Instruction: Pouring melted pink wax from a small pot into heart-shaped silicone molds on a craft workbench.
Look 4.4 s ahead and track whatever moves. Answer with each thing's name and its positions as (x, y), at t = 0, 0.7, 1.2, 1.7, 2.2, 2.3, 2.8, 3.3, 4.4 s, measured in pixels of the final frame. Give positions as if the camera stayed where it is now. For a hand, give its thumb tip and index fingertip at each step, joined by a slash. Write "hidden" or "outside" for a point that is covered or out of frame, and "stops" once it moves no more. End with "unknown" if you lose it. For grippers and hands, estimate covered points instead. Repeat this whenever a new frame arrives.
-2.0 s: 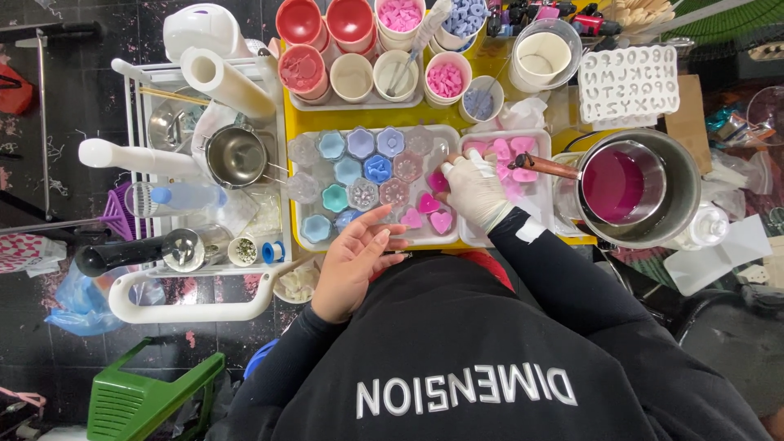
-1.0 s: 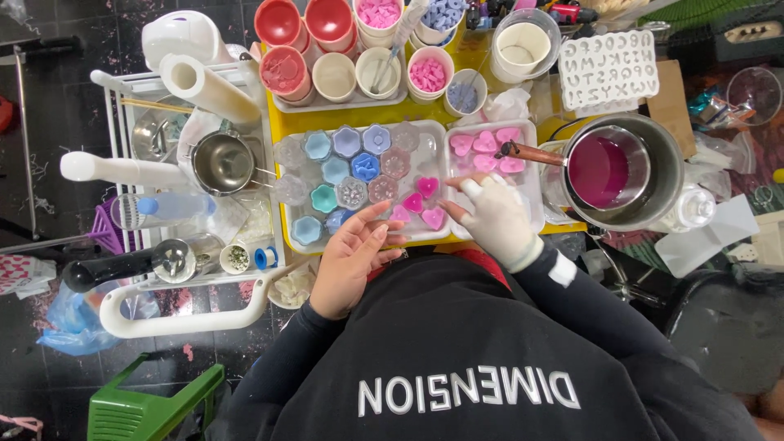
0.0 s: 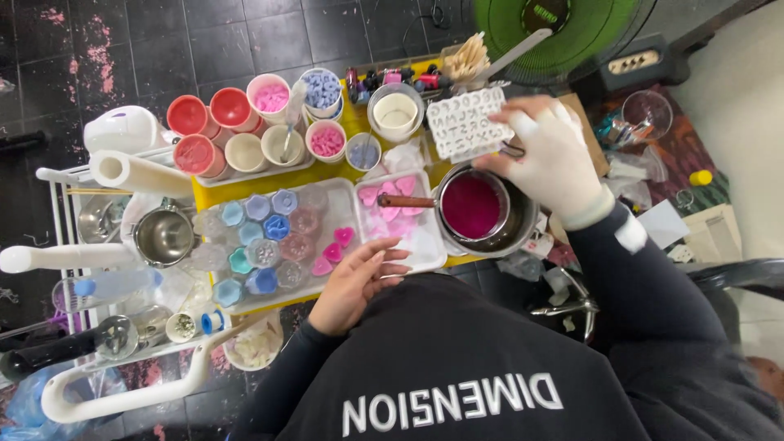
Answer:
thin wooden stick: hidden hidden hidden hidden hidden hidden (351, 262) (412, 281) (395, 263)
left hand: (378, 255)/(397, 243) (367, 265)/(382, 249) (368, 263)/(382, 247) (378, 232)/(383, 212) (399, 255)/(392, 223) (390, 265)/(387, 228) (370, 302)/(379, 270) (394, 298)/(405, 271) (388, 281)/(395, 249)
right hand: (478, 165)/(497, 118) (446, 93)/(484, 54) (485, 63)/(500, 37) (453, 175)/(445, 111) (402, 277)/(383, 216) (407, 266)/(395, 226) (412, 286)/(394, 272) (436, 290)/(436, 279) (410, 282)/(412, 269)

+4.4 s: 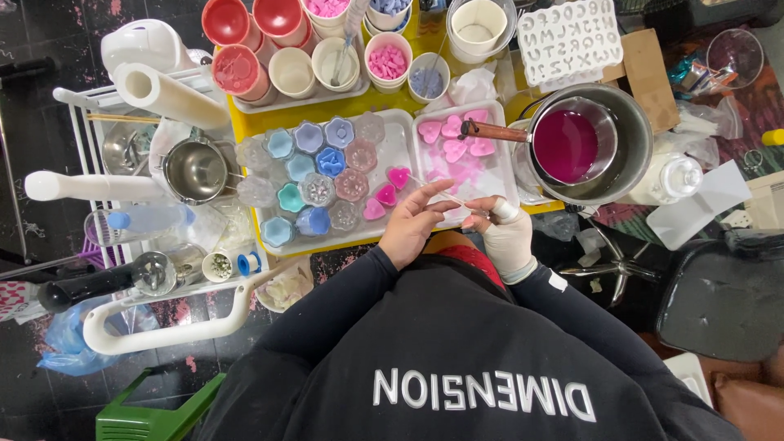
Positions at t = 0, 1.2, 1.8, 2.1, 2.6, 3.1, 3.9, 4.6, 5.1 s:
thin wooden stick: (448, 198) (450, 202) (449, 202) (447, 204) (445, 207) (441, 204) (436, 204) (439, 217) (438, 218)
left hand: (439, 218)/(448, 183) (436, 212)/(442, 180) (436, 212)/(444, 180) (433, 216)/(439, 184) (431, 217)/(437, 187) (425, 213)/(431, 182) (433, 227)/(441, 193) (423, 234)/(429, 198) (419, 232)/(425, 196)
right hand: (465, 219)/(468, 206) (463, 215)/(462, 203) (465, 215)/(463, 203) (461, 218)/(461, 210) (456, 221)/(457, 213) (452, 217)/(450, 210) (463, 227)/(465, 217) (455, 225)/(455, 218) (452, 226)/(450, 220)

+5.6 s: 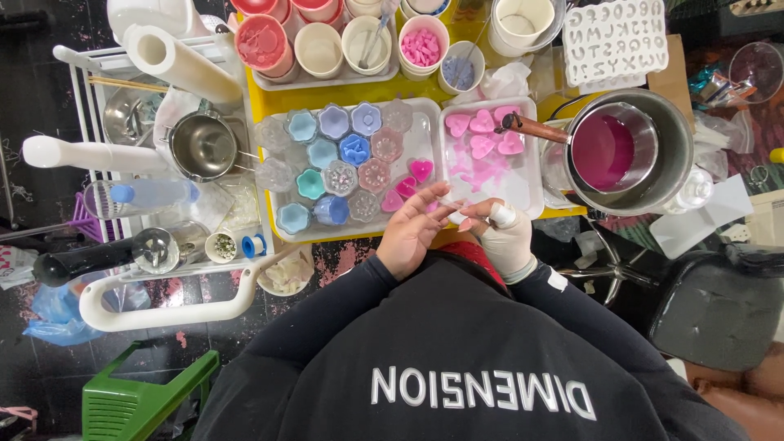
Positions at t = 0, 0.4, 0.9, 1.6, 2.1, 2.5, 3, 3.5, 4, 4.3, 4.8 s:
thin wooden stick: (453, 211) (460, 215) (449, 208) (414, 197) (450, 177) outside outside outside hidden hidden hidden
left hand: (434, 222)/(442, 185) (440, 225)/(450, 188) (448, 239)/(460, 197) (433, 221)/(446, 193) (475, 197)/(491, 172) (594, 57)/outside outside outside (596, 8)/outside (592, 18)/outside (603, 103)/(592, 87)
right hand: (463, 222)/(465, 215) (471, 223)/(473, 216) (484, 235)/(486, 223) (489, 244)/(518, 217) (543, 234)/(561, 228) (630, 201)/(652, 185) (625, 188)/(648, 179) (616, 189)/(639, 180) (615, 183)/(634, 173) (617, 176)/(635, 167) (615, 164)/(634, 157)

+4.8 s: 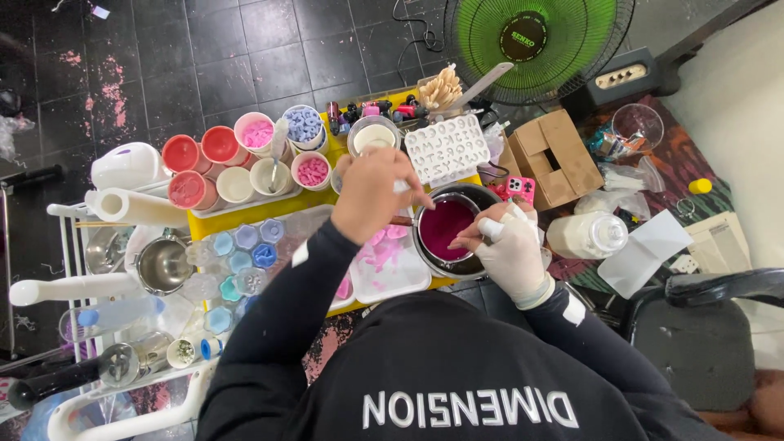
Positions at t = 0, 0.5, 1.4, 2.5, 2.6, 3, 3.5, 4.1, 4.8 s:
left hand: (427, 202)/(415, 192) (429, 233)/(426, 224) (429, 227)/(437, 222) (443, 224)/(442, 221) (448, 228)/(441, 225) (443, 227)/(440, 224) (336, 231)/(330, 225) (385, 237)/(364, 224) (377, 235)/(364, 222)
right hand: (456, 244)/(467, 237) (465, 233)/(455, 232) (464, 232)/(457, 223) (464, 227)/(468, 221) (469, 221)/(475, 219) (474, 226)/(477, 233) (460, 249)/(466, 249) (484, 252)/(486, 255) (474, 252)/(476, 253)

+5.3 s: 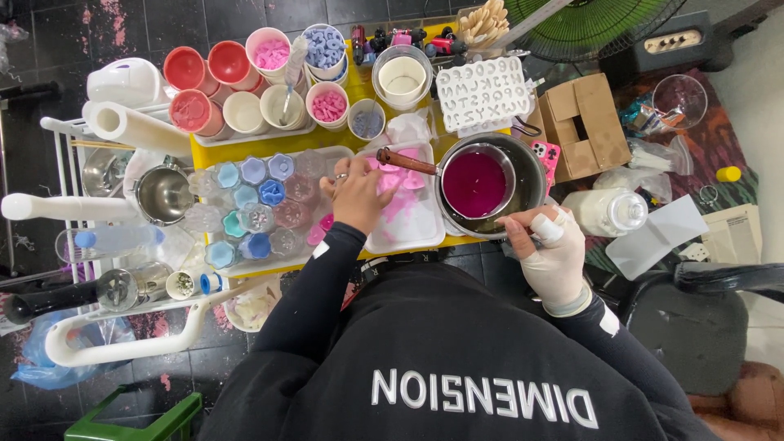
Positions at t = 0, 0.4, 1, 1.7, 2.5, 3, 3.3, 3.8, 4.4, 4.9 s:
pink heart-shaped silicone mold: (390, 181) (388, 212) (433, 205) (476, 206) (472, 210) (467, 207) (464, 206) (463, 204) (467, 209) (447, 209)
left hand: (395, 190)/(379, 180) (368, 214)/(383, 217) (425, 214)/(436, 197) (458, 210)/(479, 196) (457, 204)/(478, 202) (451, 202)/(471, 209) (448, 201)/(469, 211) (446, 198)/(467, 211) (446, 203)/(467, 209) (432, 209)/(456, 194)
right hand: (505, 223)/(505, 223) (485, 227)/(492, 225) (440, 236)/(455, 182) (467, 217)/(479, 186) (468, 218)/(477, 193) (466, 213)/(467, 192) (466, 211)/(469, 190) (466, 212)/(466, 191) (505, 185)/(510, 184) (489, 196)/(492, 180)

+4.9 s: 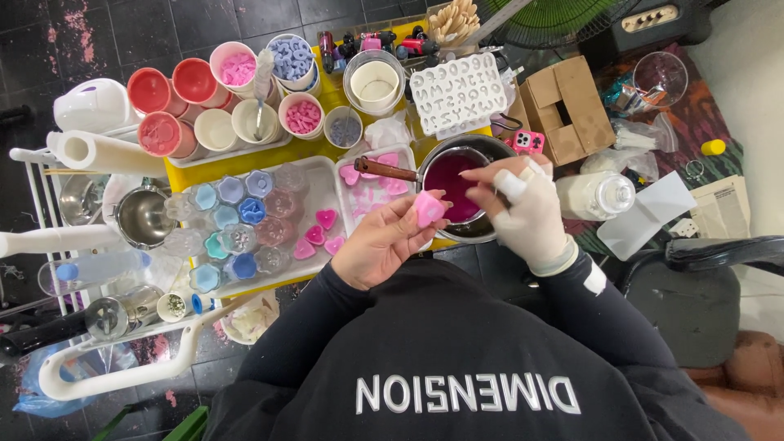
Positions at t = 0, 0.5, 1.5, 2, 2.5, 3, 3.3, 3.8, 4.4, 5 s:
pink heart-shaped silicone mold: (428, 209) (442, 223) (448, 230) (453, 244) (434, 230) (440, 234) (445, 233) (455, 225) (433, 223) (430, 224)
left hand: (413, 211)/(436, 193) (427, 227)/(448, 214) (437, 241)/(451, 223) (443, 257)/(462, 227) (429, 246)/(442, 206) (438, 245)/(451, 201) (442, 247)/(456, 214) (454, 244)/(466, 202) (432, 239)/(442, 203) (430, 240)/(437, 201)
right hand: (469, 194)/(470, 177) (442, 236)/(453, 211) (453, 229)/(464, 220) (485, 194)/(489, 186) (470, 184)/(471, 176) (448, 233)/(451, 217) (456, 225)/(467, 220) (489, 191)/(497, 188) (465, 187)/(477, 178) (473, 199)/(463, 182)

